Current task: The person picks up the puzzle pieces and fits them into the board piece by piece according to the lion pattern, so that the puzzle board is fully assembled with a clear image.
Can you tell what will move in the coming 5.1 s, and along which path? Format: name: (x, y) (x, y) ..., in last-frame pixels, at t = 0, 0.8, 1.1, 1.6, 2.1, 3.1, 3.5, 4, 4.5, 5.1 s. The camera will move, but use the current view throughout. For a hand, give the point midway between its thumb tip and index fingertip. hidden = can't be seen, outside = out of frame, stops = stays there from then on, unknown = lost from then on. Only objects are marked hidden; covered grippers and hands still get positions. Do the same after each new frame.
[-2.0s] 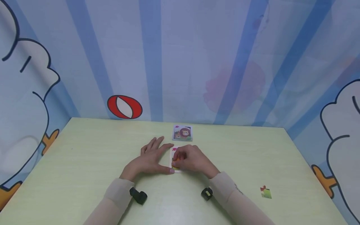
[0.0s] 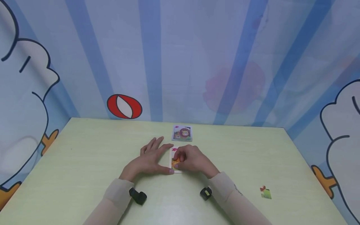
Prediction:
green and orange puzzle piece: hidden hidden hidden (234, 201) (234, 201) (233, 200) (232, 200) (232, 193) (233, 193) (226, 186)
right hand: (176, 160) (180, 157) (188, 157) (200, 163) (218, 174) (227, 192) (227, 192) (224, 186) (225, 187) (221, 179)

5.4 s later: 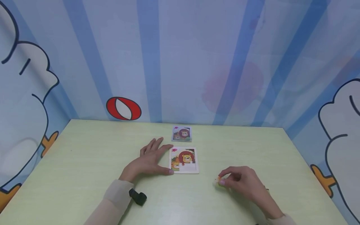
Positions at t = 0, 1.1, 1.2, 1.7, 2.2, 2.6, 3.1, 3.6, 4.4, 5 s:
green and orange puzzle piece: (220, 182) (206, 173) (205, 171) (196, 168) (189, 166) (186, 166) (184, 166) stops
right hand: (215, 175) (202, 165) (202, 163) (195, 160) (189, 159) (186, 159) (185, 160) (184, 160) stops

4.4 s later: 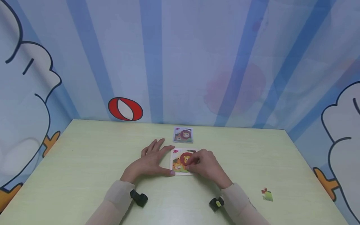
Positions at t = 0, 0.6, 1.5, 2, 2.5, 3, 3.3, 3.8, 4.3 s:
right hand: (186, 163) (183, 162) (184, 162) (185, 159) (193, 158) (207, 158) (216, 158) (231, 161) (242, 168)

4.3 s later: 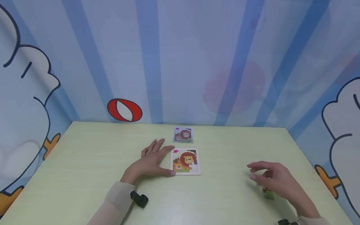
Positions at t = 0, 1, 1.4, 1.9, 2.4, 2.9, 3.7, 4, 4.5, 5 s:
green puzzle piece with red-brown tip: (269, 194) (268, 191) (267, 187) (256, 178) (243, 174) (235, 170) (214, 163) (209, 162) (201, 163) (195, 167)
right hand: (242, 167) (257, 183) (258, 180) (248, 172) (237, 167) (229, 162) (211, 156) (206, 155) (199, 157) (194, 159)

